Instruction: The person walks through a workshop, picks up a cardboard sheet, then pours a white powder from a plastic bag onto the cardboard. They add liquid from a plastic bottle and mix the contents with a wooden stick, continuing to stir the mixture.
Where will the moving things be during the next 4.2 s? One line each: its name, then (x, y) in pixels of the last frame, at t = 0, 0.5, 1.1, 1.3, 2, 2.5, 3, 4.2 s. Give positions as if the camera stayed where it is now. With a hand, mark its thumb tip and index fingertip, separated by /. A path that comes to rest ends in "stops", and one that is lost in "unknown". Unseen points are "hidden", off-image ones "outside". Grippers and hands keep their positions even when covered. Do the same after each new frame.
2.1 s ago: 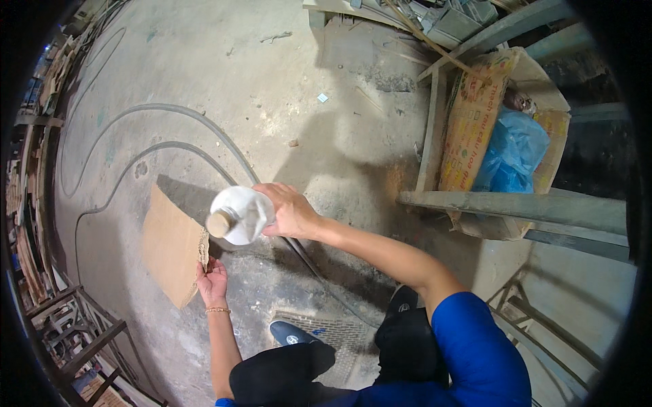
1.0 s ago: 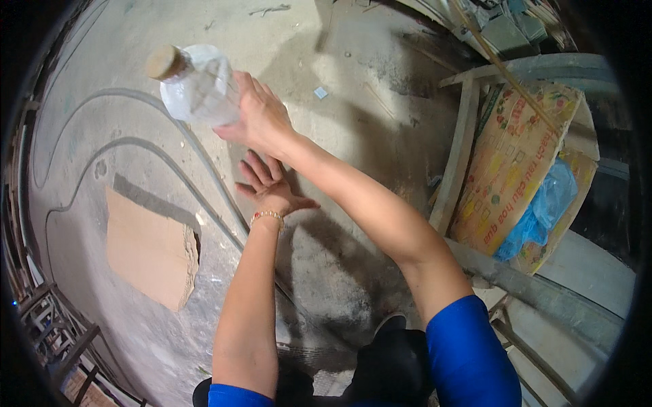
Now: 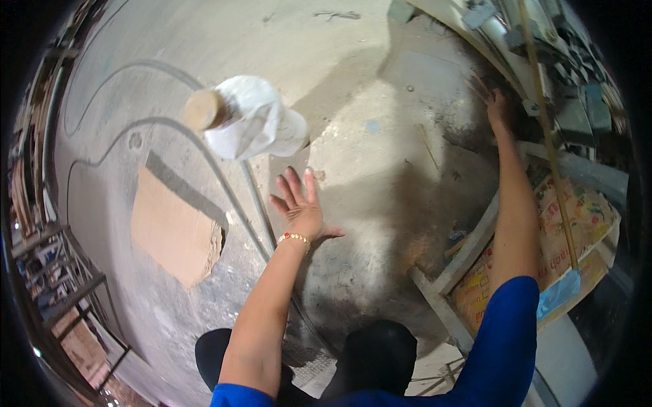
brown cardboard sheet: (175, 225) (175, 225) (175, 225) (155, 238) (195, 270) stops
thin wooden stick: (419, 69) (337, 37) (431, 226) (369, 275) (336, 310) stops
blue plastic bag of powder: (560, 292) (560, 292) (560, 292) (560, 292) (560, 292) (560, 292) (557, 247) (405, 363)
left hand: (340, 236)/(299, 171) (343, 233)/(304, 166) (273, 209)/(282, 188) (204, 210)/(207, 203) (247, 266)/(254, 255) (318, 333)/(331, 323) (311, 335)/(321, 317) (310, 332)/(325, 313)
right hand: (486, 90)/(490, 81) (360, 50)/(365, 34) (408, 197)/(402, 175) (368, 262)/(361, 248) (375, 322)/(380, 319) (530, 307)/(567, 318) (579, 247)/(580, 238) (402, 365)/(405, 359)

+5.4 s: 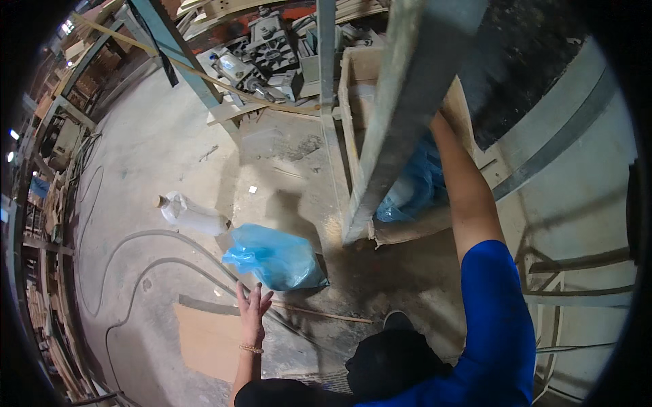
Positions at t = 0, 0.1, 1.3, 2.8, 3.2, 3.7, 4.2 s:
blue plastic bag of powder: (275, 257) (275, 257) (275, 257) (276, 272) (277, 276) (273, 276) (277, 298)
left hand: (254, 287)/(238, 277) (252, 289)/(237, 281) (251, 290)/(250, 279) (275, 276)/(272, 274) (266, 274)/(266, 268) (245, 265)/(243, 262) (248, 274)/(245, 271)
right hand: (404, 97)/(401, 89) (403, 97)/(400, 89) (485, 91)/(467, 70) (302, 223)/(287, 194) (303, 234)/(296, 232) (300, 236)/(292, 228) (293, 283)/(276, 256)

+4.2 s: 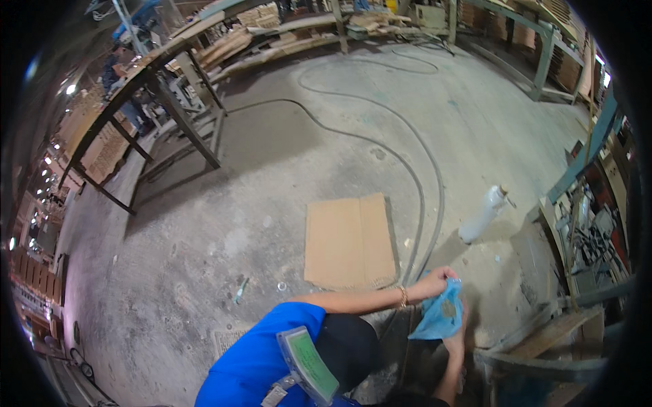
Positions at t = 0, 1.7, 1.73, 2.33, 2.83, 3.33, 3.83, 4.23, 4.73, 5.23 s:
blue plastic bag of powder: (440, 314) (403, 252) (402, 251) (397, 242) (398, 235) stops
left hand: (457, 284)/(457, 281) (401, 275)/(415, 282) (400, 273)/(414, 281) (404, 264)/(419, 269) (410, 260)/(423, 264) (413, 258)/(426, 263) (413, 255)/(426, 261) (412, 253)/(425, 260) (413, 253)/(429, 260) (416, 256)/(431, 263)
right hand: (437, 318)/(459, 298) (399, 230)/(408, 234) (397, 229)/(408, 233) (395, 217)/(409, 217) (393, 210)/(406, 212) (393, 205)/(407, 209) stops

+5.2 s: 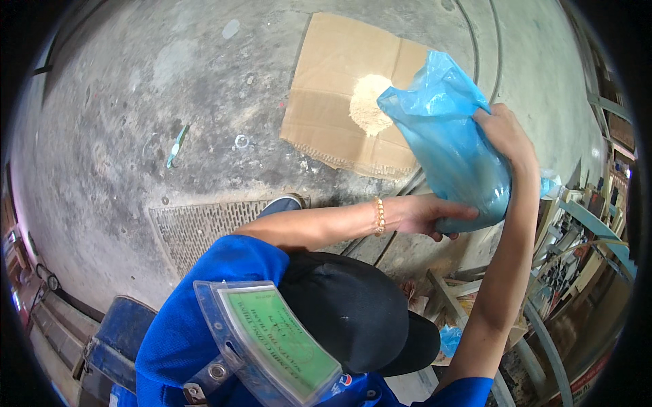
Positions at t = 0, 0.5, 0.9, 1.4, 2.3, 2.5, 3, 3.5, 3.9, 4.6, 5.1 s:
blue plastic bag of powder: (449, 143) (456, 144) (455, 152) (454, 162) (455, 234) (454, 232) (435, 230) (463, 247) (461, 251) (483, 266) (478, 274)
left hand: (473, 212)/(473, 218) (475, 214)/(474, 220) (473, 220)/(471, 225) (467, 229)/(463, 232) (451, 236)/(468, 191) (458, 238)/(477, 208) (455, 235)/(454, 216) (479, 253)/(480, 244) (468, 269)/(473, 260) (440, 261)/(448, 248) (442, 250)/(447, 240)
right hand: (478, 111)/(480, 124) (485, 113)/(486, 127) (484, 122)/(483, 137) (483, 135)/(484, 150) (453, 254)/(455, 243) (444, 258)/(445, 248) (421, 262)/(424, 251) (444, 261)/(483, 254) (461, 256)/(481, 248) (497, 282)/(495, 280) (521, 224)/(539, 228)

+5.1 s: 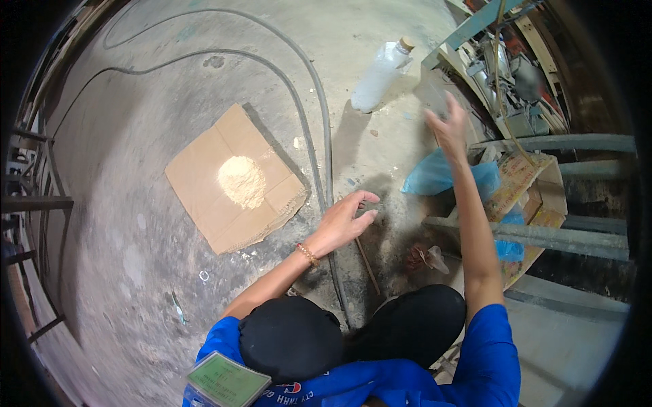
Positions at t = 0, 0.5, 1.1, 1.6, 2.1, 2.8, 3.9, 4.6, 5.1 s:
plastic bottle of white liquid: (380, 76) (394, 77) (350, 165) (359, 202) (243, 188) (169, 202) (197, 225) (192, 217) (168, 200)
tan bottle cap: (406, 44) (422, 49) (394, 122) (427, 162) hidden hidden (379, 203) stops
thin wooden stick: (364, 256) (364, 256) (364, 256) (364, 256) (364, 256) (324, 182) (289, 195) (301, 200) (316, 210)
left hand: (374, 214)/(374, 201) (363, 204)/(360, 188) (341, 204)/(319, 167) (355, 236)/(345, 190) (268, 219)/(242, 192) (198, 214)/(171, 203) (214, 250)/(197, 228) (178, 248)/(171, 214) (160, 218)/(163, 188)
right hand: (425, 110)/(445, 90) (384, 76)/(412, 65) (396, 127)/(395, 110) (409, 149)/(407, 143) (381, 206)/(388, 194) (328, 185)/(320, 182) (287, 203)/(274, 195) (290, 206)/(277, 199) (289, 209)/(287, 209)

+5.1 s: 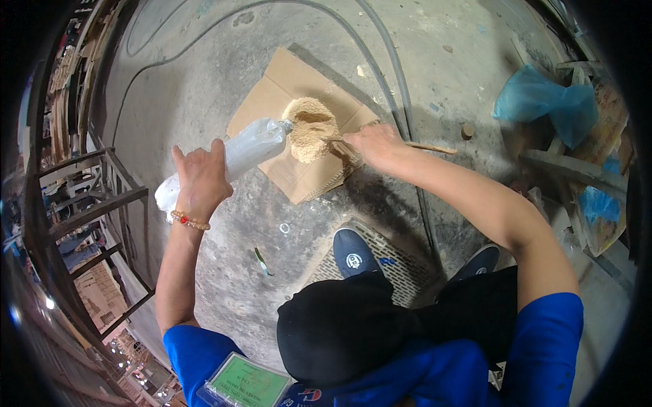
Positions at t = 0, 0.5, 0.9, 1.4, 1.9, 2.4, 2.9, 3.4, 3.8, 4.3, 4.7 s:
plastic bottle of white liquid: (226, 163) (216, 152) (208, 145) (204, 145) (203, 157) (276, 188) (268, 194) (203, 216) (212, 211) (214, 222) (206, 208)
thin wooden stick: (392, 143) (388, 143) (387, 142) (385, 143) (386, 144) (389, 141) (382, 144) (386, 121) (379, 139) (361, 125) (365, 127)
left hand: (220, 183)/(216, 153) (212, 153)/(218, 131) (200, 143)/(214, 116) (198, 148)/(212, 117) (201, 176)/(201, 148) (271, 214)/(279, 192) (279, 221)/(286, 197) (218, 205)/(200, 212) (230, 197)/(205, 212) (232, 203)/(213, 214) (229, 190)/(203, 207)
right hand: (363, 146)/(362, 146) (361, 146)/(360, 147) (359, 148)/(354, 146) (357, 150)/(354, 147) (356, 149)/(355, 147) (368, 142)/(359, 139) (367, 143)/(353, 142) (366, 117)/(354, 112) (355, 139)/(344, 138) (360, 125)/(351, 120) (359, 126)/(350, 122)

